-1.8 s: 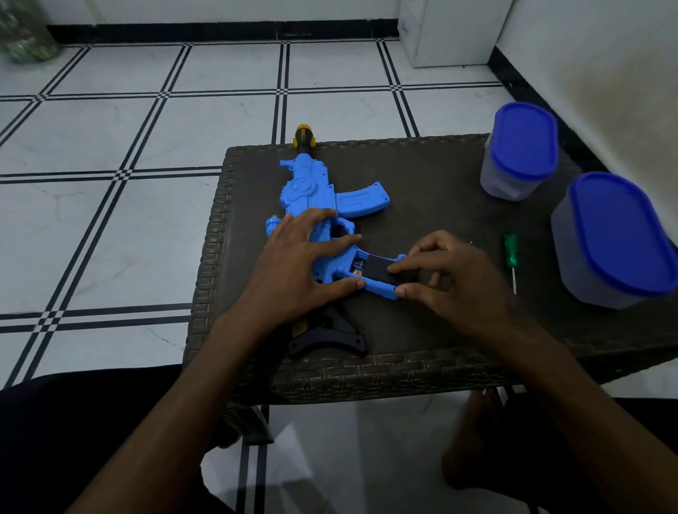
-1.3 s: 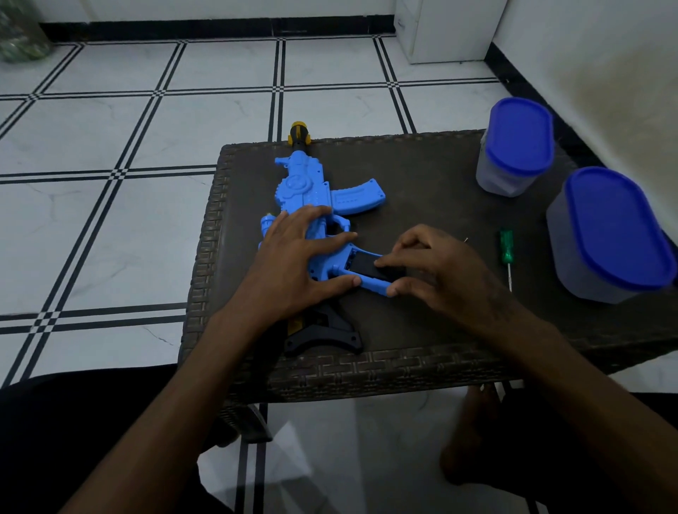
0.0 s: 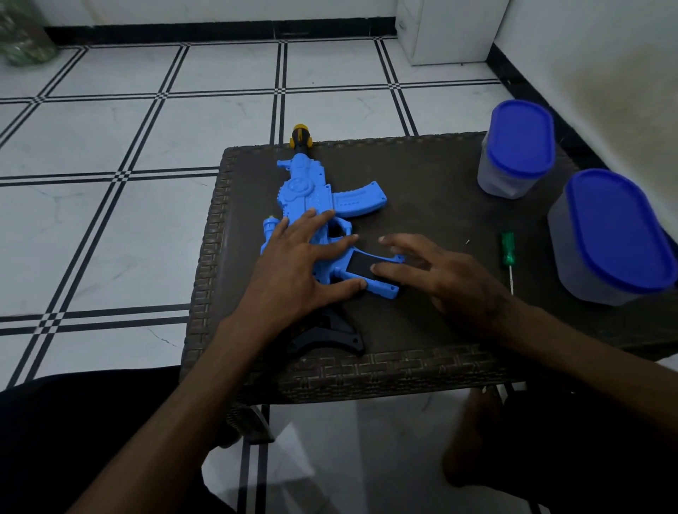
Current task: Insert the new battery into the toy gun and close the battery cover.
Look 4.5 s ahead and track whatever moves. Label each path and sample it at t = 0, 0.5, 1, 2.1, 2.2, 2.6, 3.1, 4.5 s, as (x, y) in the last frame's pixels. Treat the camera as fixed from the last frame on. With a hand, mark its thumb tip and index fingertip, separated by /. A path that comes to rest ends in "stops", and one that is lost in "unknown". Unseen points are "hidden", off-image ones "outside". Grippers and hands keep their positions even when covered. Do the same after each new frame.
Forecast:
tiny metal screw: (468, 242) (468, 242) (468, 242) (468, 242) (468, 242) (468, 242) (468, 241) (397, 270)
left hand: (362, 282)/(355, 235) (364, 283)/(355, 236) (365, 281)/(352, 233) (368, 282)/(354, 234) (370, 285)/(354, 234) (399, 291)/(354, 227) stops
right hand: (423, 276)/(383, 265) (409, 285)/(382, 273) (403, 281)/(386, 250) (420, 261)/(406, 235) (433, 251)/(417, 234) (496, 239)/(484, 223) (470, 239)/(464, 235) (414, 276)/(401, 272)

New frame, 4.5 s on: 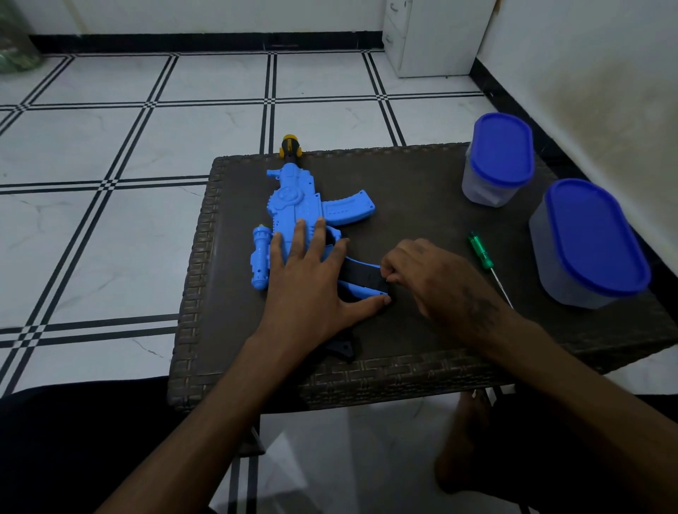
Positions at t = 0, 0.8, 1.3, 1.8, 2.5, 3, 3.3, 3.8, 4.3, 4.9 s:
green-handled screwdriver: (488, 264) (488, 264) (488, 264) (488, 264) (488, 264) (488, 264) (488, 264) (471, 249) (451, 232) (434, 222)
left hand: (387, 296)/(343, 234) (387, 297)/(343, 234) (361, 283)/(346, 233) (355, 287)/(350, 242) (373, 290)/(358, 251) (378, 286)/(362, 251) (378, 278)/(361, 259) stops
right hand: (402, 282)/(389, 279) (411, 282)/(395, 273) (393, 291)/(371, 250) (386, 289)/(371, 261) (385, 277)/(380, 262) (404, 267)/(384, 263) (403, 269)/(382, 261) (446, 248)/(445, 221) (441, 226)/(440, 187) (434, 207)/(449, 166)

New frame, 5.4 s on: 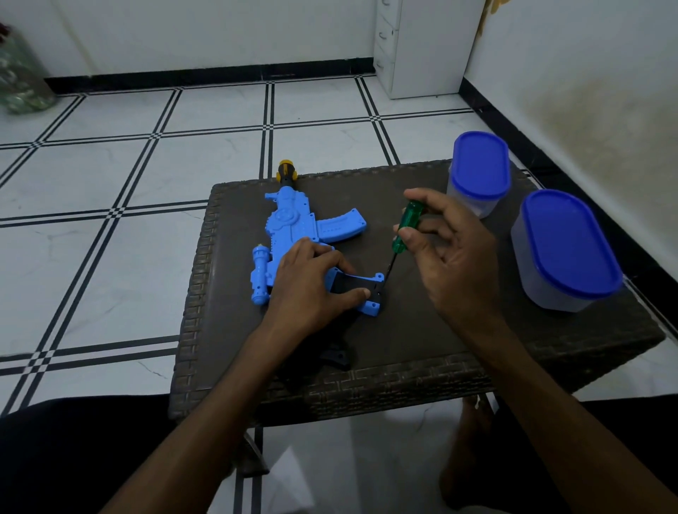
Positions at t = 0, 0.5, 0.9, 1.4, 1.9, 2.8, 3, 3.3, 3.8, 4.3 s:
green-handled screwdriver: (400, 240) (391, 250) (390, 246) (390, 249) (393, 249) (395, 242) (394, 246) stops
right hand: (404, 225)/(414, 188) (374, 235)/(377, 216) (376, 240)/(367, 225) (396, 232)/(372, 213) (384, 237)/(381, 213) (383, 237)/(366, 229) (372, 239)/(361, 219) (385, 235)/(362, 213) (384, 236)/(369, 222) (373, 239)/(368, 230)

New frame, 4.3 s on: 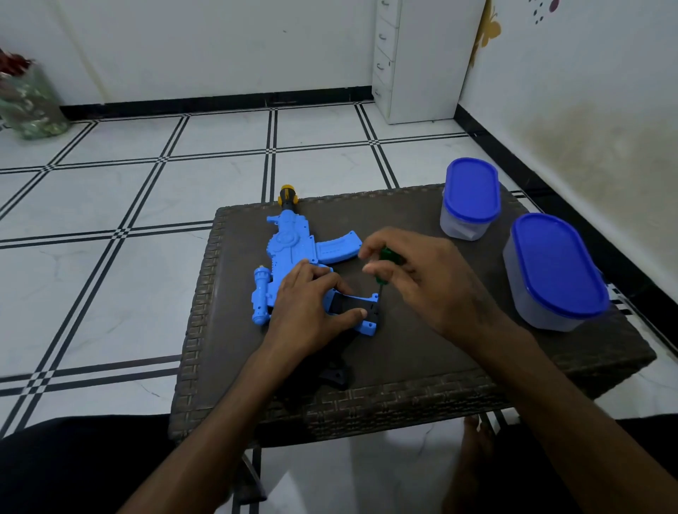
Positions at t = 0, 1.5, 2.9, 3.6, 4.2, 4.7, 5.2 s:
blue toy gun: (295, 265) (295, 265) (294, 264) (294, 264) (294, 264) (296, 272) (340, 268)
black battery cover: (355, 306) (355, 306) (355, 306) (355, 306) (355, 306) (355, 306) (368, 328)
green-handled screwdriver: (385, 272) (377, 272) (381, 271) (389, 275) (383, 270) (429, 252) (473, 273)
left hand: (364, 313)/(349, 296) (363, 311)/(350, 289) (364, 312)/(350, 293) (363, 313)/(351, 296) (364, 311)/(350, 293) (336, 327)/(300, 264) (324, 329)/(340, 264)
right hand: (369, 262)/(363, 253) (349, 274)/(354, 264) (347, 267)/(386, 257) (386, 274)/(373, 270) (352, 281)/(377, 258) (406, 244)/(427, 239) (465, 275)/(476, 268)

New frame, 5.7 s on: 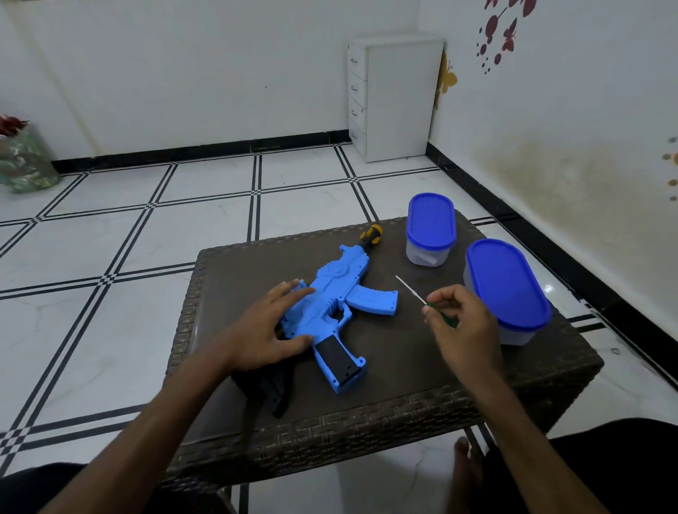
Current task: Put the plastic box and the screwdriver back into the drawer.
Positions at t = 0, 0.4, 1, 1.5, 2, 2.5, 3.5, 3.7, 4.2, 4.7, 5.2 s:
green-handled screwdriver: (430, 305) (431, 317) (397, 317) (370, 212) (400, 225) (385, 217) outside outside outside outside outside
smaller plastic box with blue lid: (430, 229) (430, 229) (430, 229) (430, 229) (432, 216) (425, 208) outside outside outside outside outside
larger plastic box with blue lid: (505, 290) (505, 290) (505, 290) (505, 290) (503, 270) (504, 264) outside outside outside outside outside
left hand: (310, 341)/(314, 288) (309, 325)/(318, 303) (388, 296)/(399, 303) (379, 207)/(389, 218) (435, 229)/(401, 240) (413, 221)/(394, 229) outside outside outside outside outside
right hand: (426, 307)/(431, 298) (429, 328)/(426, 311) (386, 317)/(416, 297) (462, 243)/(482, 222) (485, 266)/(524, 272) (493, 264)/(526, 275) outside outside outside outside outside

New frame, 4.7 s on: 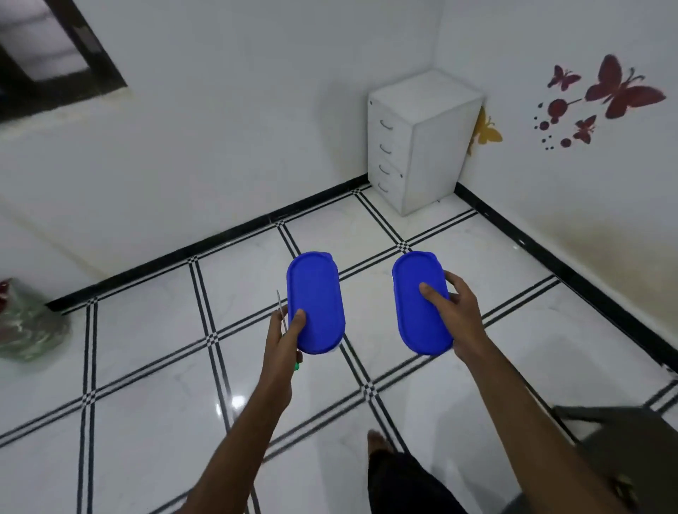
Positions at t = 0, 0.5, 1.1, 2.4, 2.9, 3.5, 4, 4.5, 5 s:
green-handled screwdriver: (287, 330) (280, 187) (299, 108) (331, 150) (317, 143) (341, 129) (355, 152) (358, 156) hidden
smaller plastic box with blue lid: (316, 302) (297, 165) (314, 102) (343, 150) (328, 144) (349, 129) (362, 154) (362, 162) (362, 161)
larger plastic box with blue lid: (423, 302) (362, 175) (351, 124) (360, 167) (333, 177) (356, 150) (373, 166) (369, 158) (369, 158)
white drawer with metal handle: (385, 170) (385, 170) (385, 170) (382, 156) (365, 160) (358, 135) stops
left hand: (302, 315)/(297, 307) (289, 170)/(288, 173) (308, 102)/(307, 109) (338, 148)/(339, 151) (323, 141)/(324, 146) (343, 128)/(345, 131) (356, 152)/(358, 153) (357, 158)/(359, 160) (356, 155)/(360, 151)
right hand: (423, 286)/(435, 275) (365, 167)/(377, 165) (354, 115)/(367, 119) (360, 161)/(371, 160) (334, 169)/(346, 170) (360, 143)/(366, 145) (376, 161)/(382, 162) (364, 155)/(370, 152) (339, 168)/(339, 168)

